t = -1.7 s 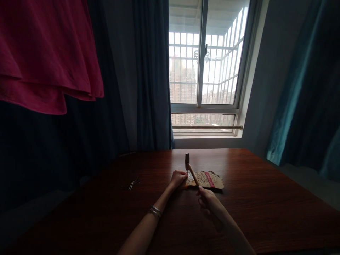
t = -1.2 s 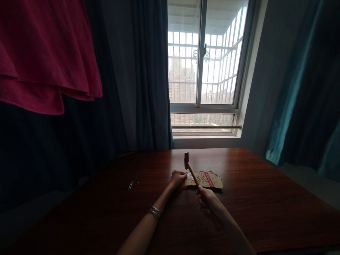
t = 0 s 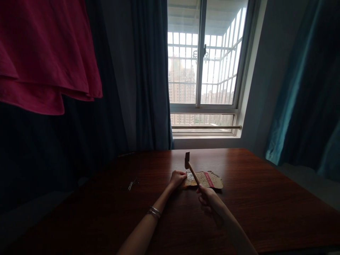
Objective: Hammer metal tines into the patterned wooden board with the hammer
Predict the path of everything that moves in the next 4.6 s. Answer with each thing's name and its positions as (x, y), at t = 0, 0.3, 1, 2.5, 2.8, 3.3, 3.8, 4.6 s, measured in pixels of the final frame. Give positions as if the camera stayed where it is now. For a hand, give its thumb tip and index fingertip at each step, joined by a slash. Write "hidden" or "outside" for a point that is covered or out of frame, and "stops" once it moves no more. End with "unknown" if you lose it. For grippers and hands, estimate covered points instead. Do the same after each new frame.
wooden-handled hammer: (198, 182) (197, 183) (197, 183) (199, 183) (203, 182) (209, 182) (204, 180) (204, 183)
left hand: (187, 175)/(188, 175) (187, 175)/(188, 175) (187, 175)/(188, 175) (187, 175)/(188, 175) (187, 175)/(187, 174) (183, 172)/(185, 171) (199, 174)/(199, 181) (199, 177)/(200, 178)
right hand: (199, 183)/(198, 192) (199, 184)/(197, 193) (199, 184)/(198, 193) (199, 183)/(198, 192) (202, 188)/(203, 191) (207, 191)/(202, 189) (201, 195)/(200, 191) (200, 200)/(202, 203)

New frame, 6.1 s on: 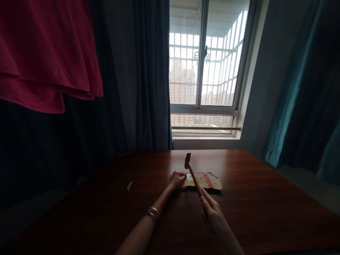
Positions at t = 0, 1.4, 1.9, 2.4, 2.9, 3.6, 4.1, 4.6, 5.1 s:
wooden-handled hammer: (198, 186) (197, 185) (197, 185) (196, 187) (196, 185) (197, 187) (197, 187) (214, 187) (228, 187)
left hand: (186, 176)/(187, 176) (186, 176)/(187, 175) (186, 176)/(187, 176) (186, 176)/(187, 176) (186, 176)/(187, 175) (186, 176)/(188, 176) (186, 176)/(187, 175) (183, 176)/(185, 173) (188, 190)/(186, 173)

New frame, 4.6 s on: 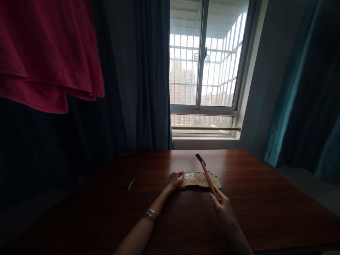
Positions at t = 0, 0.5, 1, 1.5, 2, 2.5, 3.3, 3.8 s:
wooden-handled hammer: (214, 186) (227, 187) (224, 187) stops
left hand: (183, 175)/(185, 173) (188, 189)/(186, 173) (184, 187)/(183, 174) (184, 188)/(182, 172) (181, 184)/(178, 169) (126, 181)/(127, 179) (126, 188)/(121, 186) (126, 187)/(121, 185)

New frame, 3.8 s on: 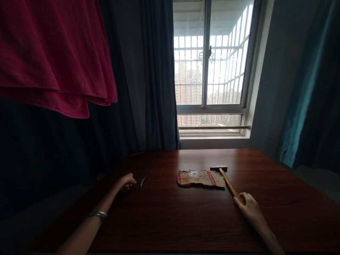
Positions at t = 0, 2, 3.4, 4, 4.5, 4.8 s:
small metal nail: (134, 184) (193, 182) (191, 173) stops
left hand: (139, 183)/(134, 181) (196, 181)/(194, 184) (190, 174)/(190, 170) (192, 172)/(192, 171) stops
right hand: (237, 197)/(238, 198) (193, 182)/(193, 185) (193, 170)/(191, 171) stops

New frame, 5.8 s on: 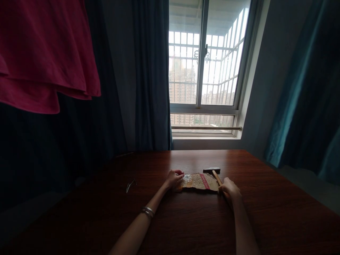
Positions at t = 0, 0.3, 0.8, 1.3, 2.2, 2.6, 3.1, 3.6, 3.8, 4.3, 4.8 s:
wooden-handled hammer: (224, 191) (224, 190) (223, 177) (203, 185) (196, 187) (197, 185) (196, 189) stops
right hand: (220, 188)/(222, 184) (221, 187)/(223, 185) (218, 170)/(219, 169) (199, 178)/(201, 180) (191, 179)/(193, 184) (192, 177)/(192, 180) (190, 180)/(191, 184) (191, 180)/(190, 184) stops

